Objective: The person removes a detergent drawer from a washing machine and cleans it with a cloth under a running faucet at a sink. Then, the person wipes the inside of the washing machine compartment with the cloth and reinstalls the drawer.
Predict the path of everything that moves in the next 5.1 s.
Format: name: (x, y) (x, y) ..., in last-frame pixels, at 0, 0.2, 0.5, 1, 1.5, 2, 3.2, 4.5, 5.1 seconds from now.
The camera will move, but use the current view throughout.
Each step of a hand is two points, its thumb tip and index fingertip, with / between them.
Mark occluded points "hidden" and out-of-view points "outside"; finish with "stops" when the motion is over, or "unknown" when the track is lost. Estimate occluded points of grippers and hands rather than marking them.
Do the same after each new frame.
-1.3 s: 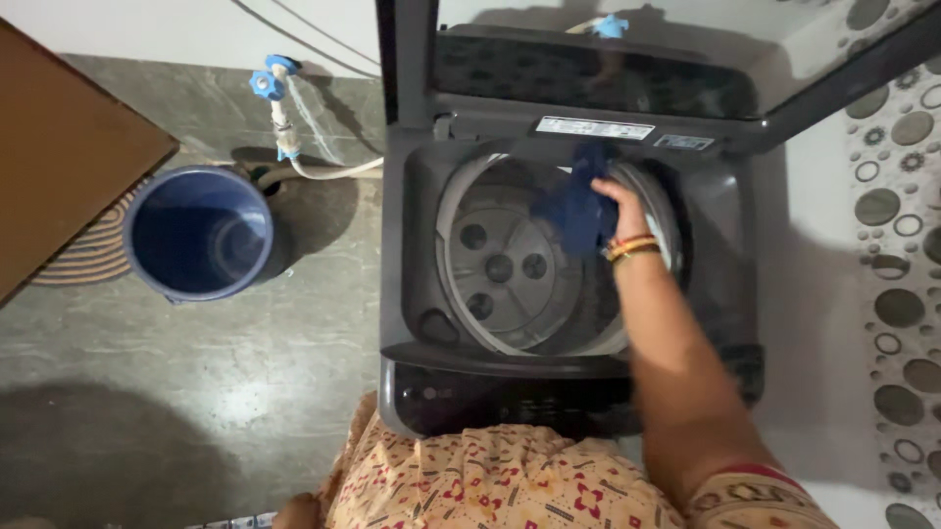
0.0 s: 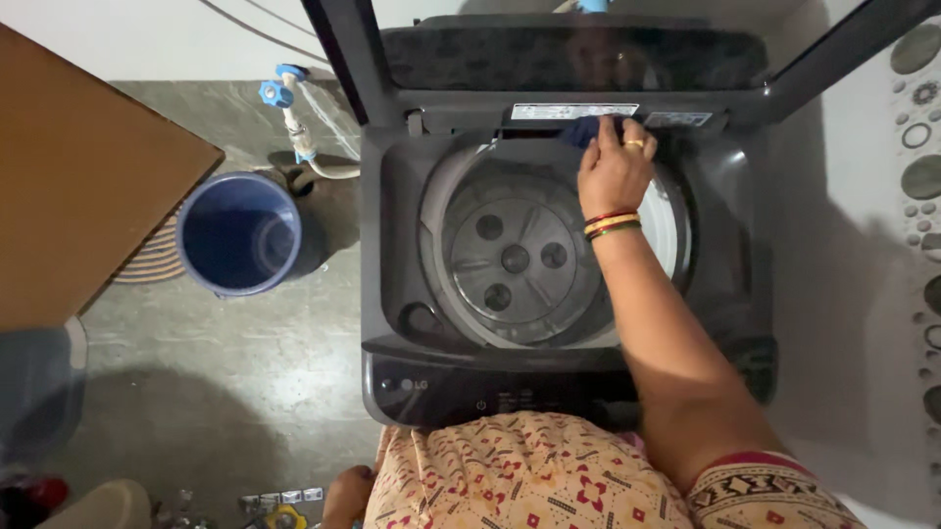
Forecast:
dark blue cloth: (585, 132) (580, 133) (567, 133) (514, 142) (554, 140) (585, 136) (572, 173) (540, 181) (558, 179)
left hand: (383, 467)/(373, 471) (382, 467)/(372, 469) (384, 466)/(375, 470) (384, 470)/(375, 468) (389, 473)/(381, 469) (389, 464)/(378, 460) (396, 330)/(379, 303) (397, 336)/(395, 315) (390, 333)/(389, 312)
right hand: (592, 142)/(601, 114) (579, 147)/(592, 122) (535, 150)/(541, 128) (523, 166)/(525, 124) (546, 160)/(552, 129) (575, 166)/(570, 143) (625, 162)/(604, 136) (537, 140)/(514, 128) (597, 145)/(577, 124)

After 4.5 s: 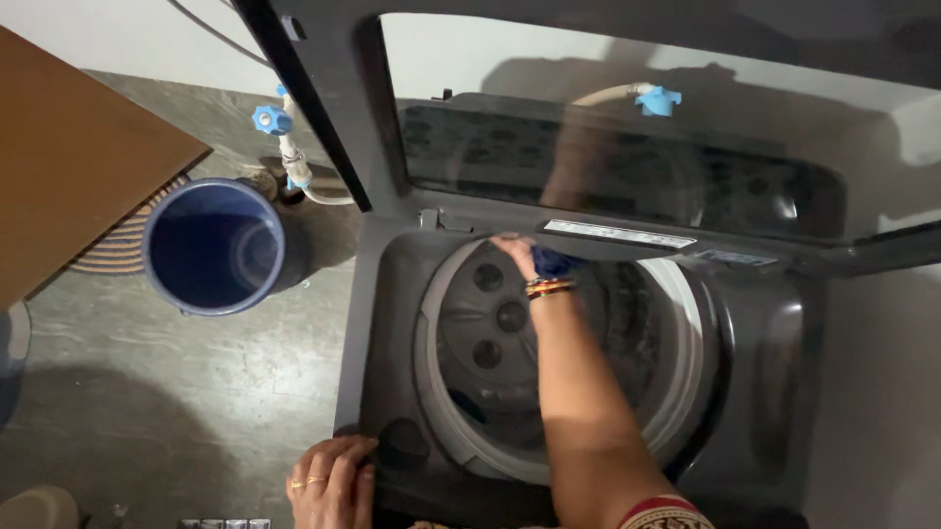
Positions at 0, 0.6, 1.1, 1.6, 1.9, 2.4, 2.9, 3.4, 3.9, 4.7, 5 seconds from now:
dark blue cloth: (554, 263) (574, 264) (584, 261) (571, 265) (571, 264) (558, 261) (578, 273) (577, 311) (312, 359) (293, 361) (296, 392)
left hand: (368, 465)/(369, 443) (361, 467)/(363, 443) (359, 472)/(361, 451) (360, 476)/(365, 452) (361, 473)/(367, 453) (360, 471)/(366, 450) (353, 474)/(362, 455) (351, 474)/(359, 462) (356, 478)/(354, 465) (198, 456)/(74, 411) (231, 458)/(149, 403)
right hand: (557, 218)/(534, 202) (622, 235)/(604, 209) (627, 226)/(612, 197) (602, 200)/(581, 175) (595, 200)/(573, 177) (574, 217)/(547, 198) (573, 233)/(551, 247) (553, 295)/(553, 287) (332, 366)/(327, 338) (298, 349)/(274, 320) (294, 378)/(268, 351)

